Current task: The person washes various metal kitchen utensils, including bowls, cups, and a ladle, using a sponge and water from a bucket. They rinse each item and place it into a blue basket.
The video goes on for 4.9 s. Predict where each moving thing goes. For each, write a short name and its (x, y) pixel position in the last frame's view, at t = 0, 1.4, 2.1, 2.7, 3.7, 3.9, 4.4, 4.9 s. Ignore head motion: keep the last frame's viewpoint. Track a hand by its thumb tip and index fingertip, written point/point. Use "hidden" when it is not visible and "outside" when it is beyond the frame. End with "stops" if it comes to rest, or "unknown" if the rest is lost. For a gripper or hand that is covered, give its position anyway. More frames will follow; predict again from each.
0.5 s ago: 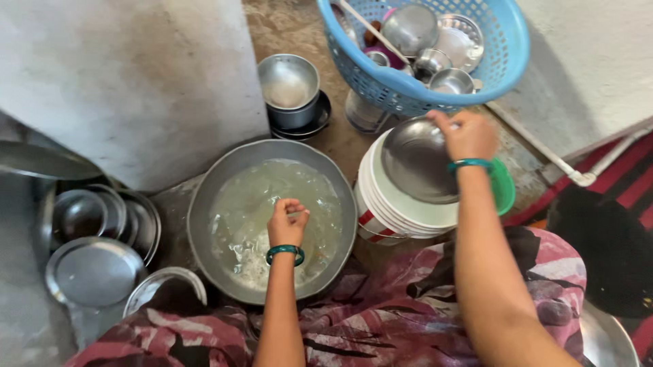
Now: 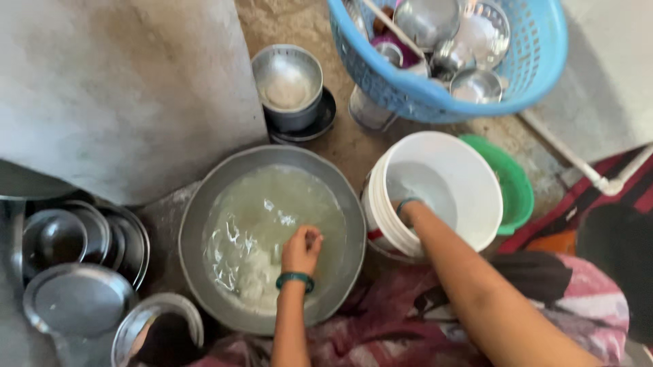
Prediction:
shallow steel dish: (420, 194) (413, 12) hidden hidden hidden hidden hidden hidden
shallow steel dish: hidden hidden hidden (296, 235) (275, 245) (295, 228) (262, 236) (303, 244)
left hand: (320, 238)/(315, 234) (323, 247)/(318, 244) (272, 252)/(250, 251) (268, 260)/(264, 253) (241, 225)/(247, 227) (268, 222)/(264, 235) (234, 236)/(250, 241) (292, 227)/(281, 220)
right hand: (384, 220)/(387, 220) (446, 1)/outside (299, 181)/(294, 174) (305, 253)/(306, 245) (272, 240)/(276, 232) (295, 193)/(299, 189) (262, 249)/(257, 229) (277, 199)/(283, 195)

